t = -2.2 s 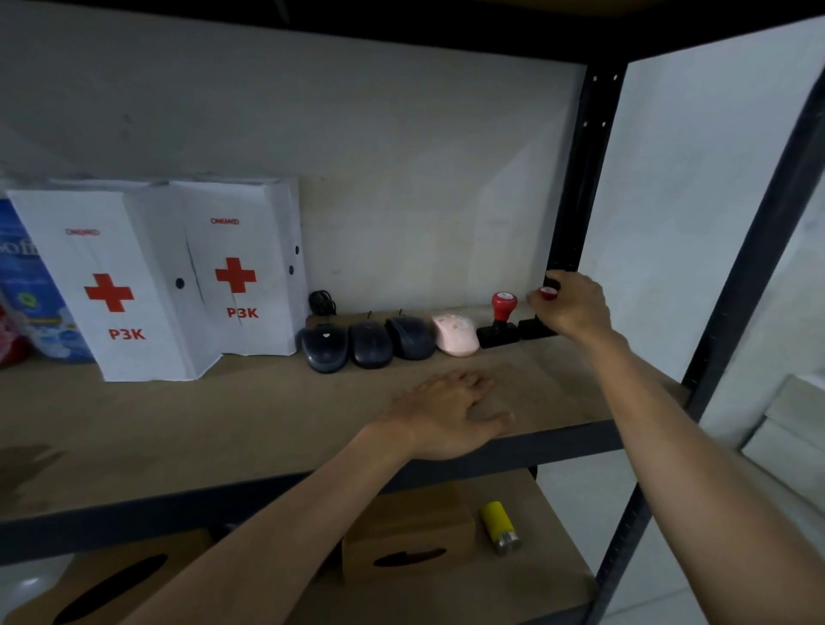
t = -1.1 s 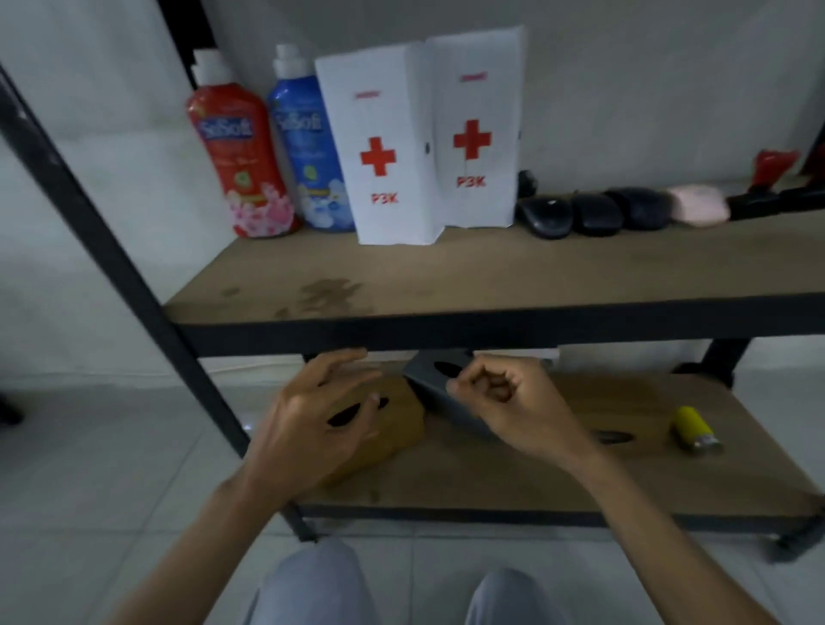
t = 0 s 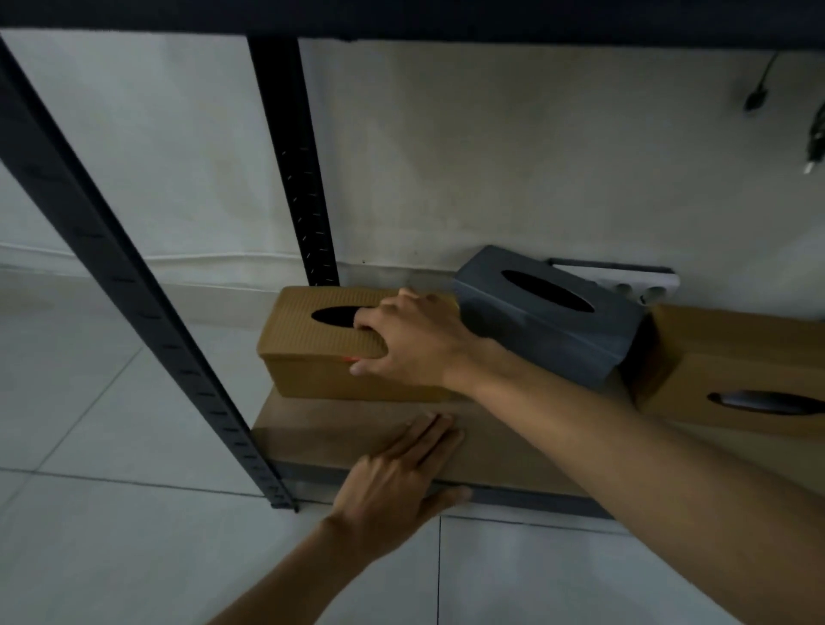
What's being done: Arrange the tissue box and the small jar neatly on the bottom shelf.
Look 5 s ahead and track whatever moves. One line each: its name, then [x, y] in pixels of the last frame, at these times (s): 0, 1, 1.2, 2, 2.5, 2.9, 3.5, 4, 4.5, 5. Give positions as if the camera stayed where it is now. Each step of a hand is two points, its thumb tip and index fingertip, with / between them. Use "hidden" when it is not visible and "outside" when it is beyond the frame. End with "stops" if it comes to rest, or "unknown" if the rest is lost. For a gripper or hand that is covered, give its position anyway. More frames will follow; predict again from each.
brown tissue box: [346, 343] [367, 349] stops
gray tissue box: [548, 312] [544, 334] [548, 336] [568, 352] [544, 344] [554, 347] [549, 340] [552, 350] stops
brown tissue box: [735, 374] [735, 374] [735, 374] [735, 374] [735, 374] [735, 374] [735, 374] [735, 374] [759, 398] [745, 385]
left hand: [469, 484]/[458, 418] [527, 483]/[515, 405] [526, 484]/[514, 406] [528, 481]/[496, 394] [528, 488]/[475, 439] [532, 489]/[485, 454] [529, 493]/[485, 409] [526, 489]/[485, 411] [655, 514]/[636, 433] [669, 525]/[672, 446]
right hand: [348, 363]/[352, 326] [528, 337]/[530, 310] [531, 342]/[532, 311] [641, 361]/[565, 327] [561, 369]/[548, 323] [534, 354]/[534, 330] [587, 357]/[568, 322] [568, 369]/[566, 341] [804, 397]/[729, 336] [792, 420]/[747, 331]

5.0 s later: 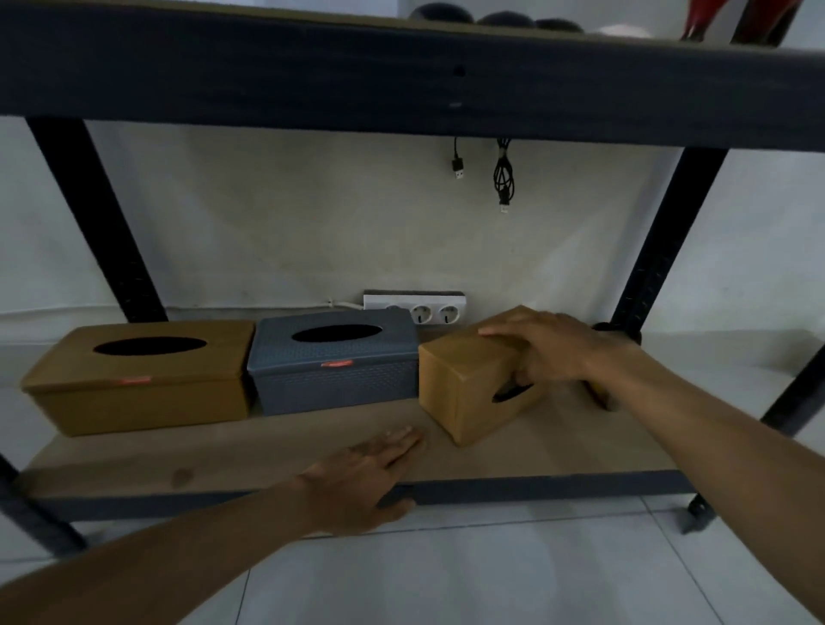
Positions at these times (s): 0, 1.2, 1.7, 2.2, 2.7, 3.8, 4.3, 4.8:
brown tissue box: [487, 372] [491, 352] stops
small yellow jar with metal lid: [606, 376] [606, 376] [606, 376] [606, 376] [606, 376] [599, 372] [591, 376] [587, 373]
left hand: [419, 497]/[428, 429] [453, 525]/[464, 430] [453, 528]/[461, 431] [453, 481]/[461, 432] [463, 486]/[468, 429] [570, 490]/[566, 428] [567, 496]/[563, 429] [568, 500]/[566, 428]
right hand: [499, 391]/[475, 328] [463, 321]/[460, 308] [381, 359]/[370, 321] [363, 368]/[360, 330] [473, 378]/[435, 324] [609, 381]/[610, 354] [574, 374]/[574, 350] [588, 361]/[587, 347]

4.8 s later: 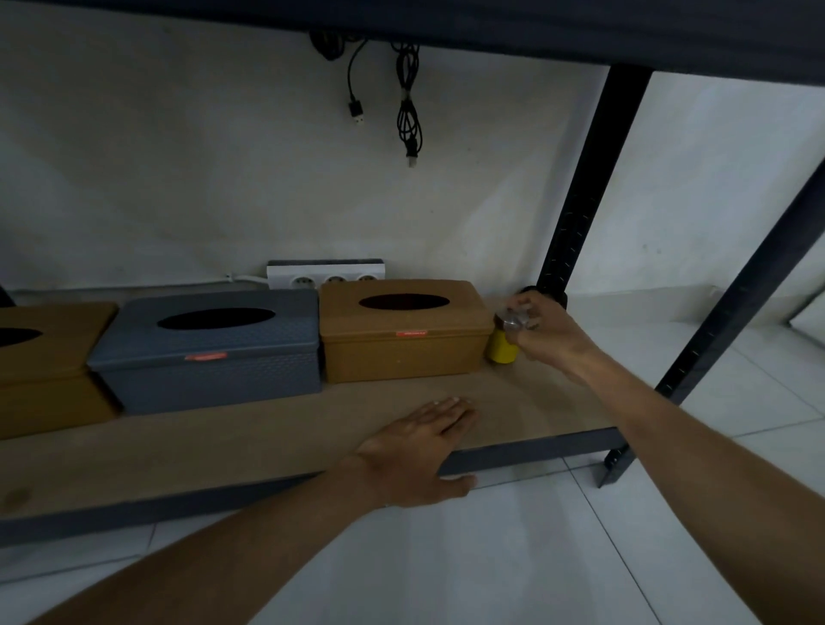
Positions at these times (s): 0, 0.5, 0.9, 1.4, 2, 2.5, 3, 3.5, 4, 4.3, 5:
brown tissue box: [49, 367] [49, 367] [49, 367] [49, 367] [49, 367] [94, 362] [116, 328] [101, 310] [52, 313] stops
gray tissue box: [210, 349] [210, 349] [210, 349] [210, 349] [210, 349] [210, 349] [210, 349] [210, 349] [226, 345] [231, 334] [231, 307]
left hand: [480, 474]/[480, 399] [480, 499]/[481, 397] [478, 503]/[481, 398] [476, 489]/[477, 397] [136, 477]/[185, 399] outside [38, 364]/[29, 291] [64, 350]/[45, 274] [229, 387]/[238, 308] [242, 359]/[253, 297] [266, 341]/[260, 265]
right hand: [507, 327]/[505, 313] [500, 324]/[499, 311] [522, 335]/[507, 321] [508, 322]/[506, 303] [226, 428]/[214, 413] [20, 537]/[13, 487] [30, 530]/[30, 477] [45, 530]/[42, 474] [191, 504]/[205, 415] [214, 501]/[216, 413] [218, 500]/[221, 414]

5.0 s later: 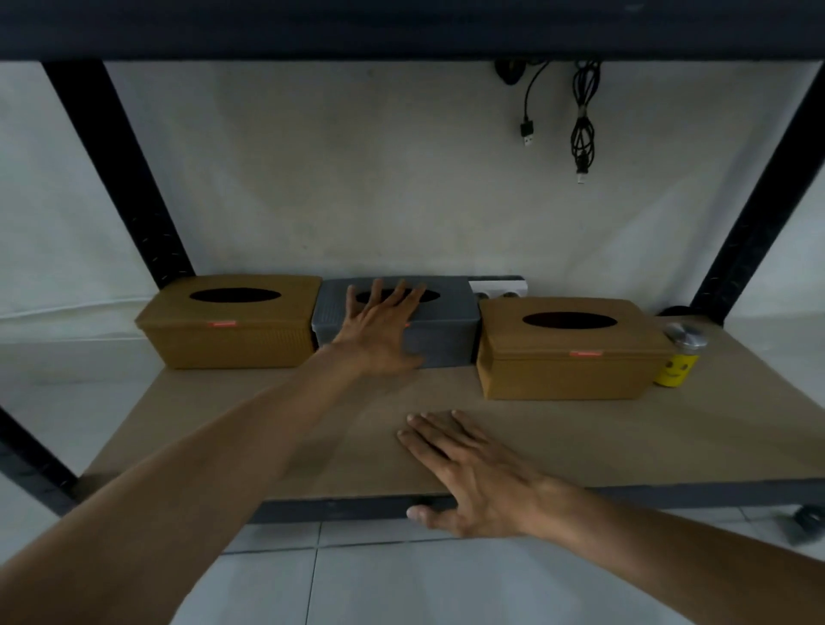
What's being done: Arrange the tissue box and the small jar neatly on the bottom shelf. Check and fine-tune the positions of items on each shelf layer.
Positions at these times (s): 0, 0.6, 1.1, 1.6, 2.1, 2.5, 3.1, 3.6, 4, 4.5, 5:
brown tissue box: [572, 347] [576, 346] [555, 319] stops
small yellow jar with metal lid: [679, 356] [679, 356] [679, 356] [677, 356] [655, 350] [637, 330] [631, 321] [674, 320] hidden hidden hidden
left hand: [428, 355]/[422, 281] [573, 366]/[583, 315] [553, 335]/[560, 291] [625, 399]/[617, 338] [678, 472]/[643, 412] [682, 472]/[644, 411] [684, 474]/[644, 412] [674, 417]/[643, 356] [688, 182]/outside outside outside
right hand: [408, 508]/[398, 424] [560, 514]/[534, 415] [590, 501]/[568, 407] [653, 379]/[665, 370] [642, 361]/[664, 347] [622, 351]/[645, 335] [628, 349]/[647, 312] [679, 337]/[675, 332] outside unknown

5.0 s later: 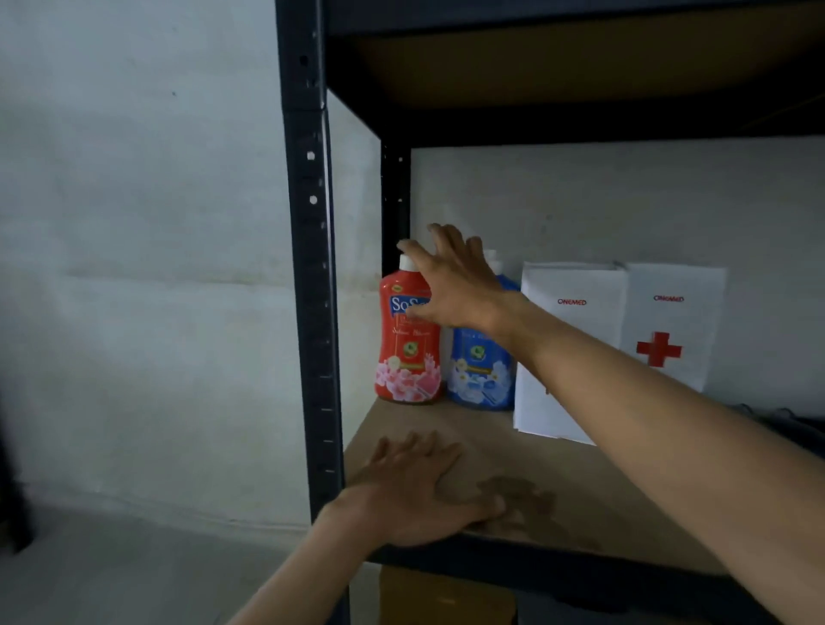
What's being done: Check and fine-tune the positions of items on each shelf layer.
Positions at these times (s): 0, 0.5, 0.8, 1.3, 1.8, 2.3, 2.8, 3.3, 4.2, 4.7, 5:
left hand: [502, 503]/[462, 441] [509, 492]/[468, 428] [506, 493]/[467, 427] [504, 495]/[463, 426] [500, 491]/[462, 428] [503, 491]/[462, 429] [513, 469]/[477, 414] [639, 407]/[582, 310] [625, 396]/[543, 312] [593, 422]/[546, 324] [593, 424]/[552, 323]
right hand: [407, 313]/[404, 237] [397, 328]/[400, 254] [406, 326]/[402, 252] [472, 330]/[460, 259] [481, 329]/[466, 274] [490, 328]/[466, 269] [588, 404]/[588, 381] [763, 525]/[727, 503] [767, 523]/[719, 500] [693, 541]/[650, 474] [703, 567]/[650, 466]

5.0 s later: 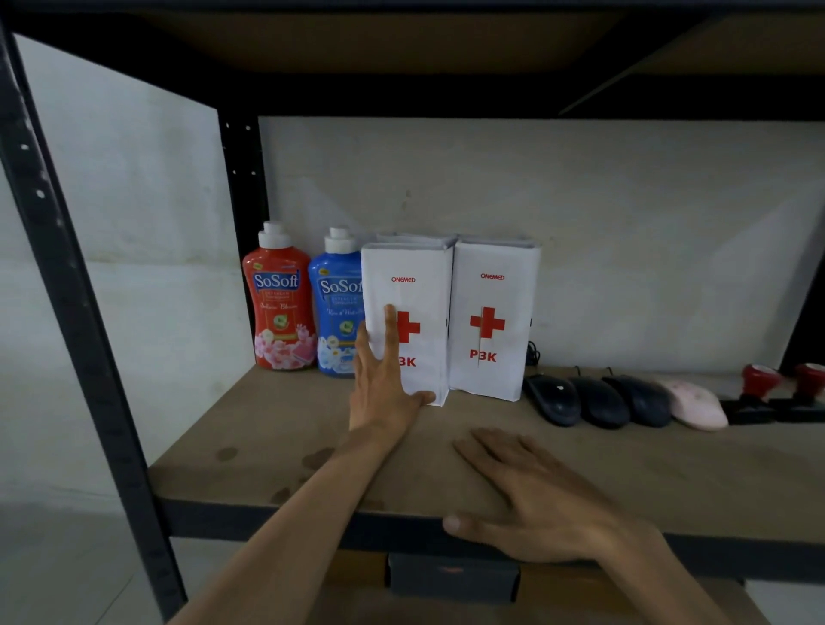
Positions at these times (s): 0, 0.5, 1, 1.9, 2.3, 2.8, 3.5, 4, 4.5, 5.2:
left hand: [432, 394]/[383, 304] [434, 392]/[386, 303] [435, 395]/[386, 312] [430, 420]/[375, 354] [424, 445]/[401, 411] [418, 449]/[399, 413] [419, 450]/[401, 413] [419, 448]/[403, 410] [421, 447]/[405, 411] [443, 472]/[420, 428]
right hand: [451, 520]/[455, 432] [449, 517]/[453, 433] [495, 342]/[543, 310] [486, 342]/[531, 294] [398, 287]/[423, 221] [411, 309]/[381, 241] [395, 229]/[409, 233] [416, 247]/[404, 248] [404, 209]/[398, 219] [431, 398]/[387, 323]

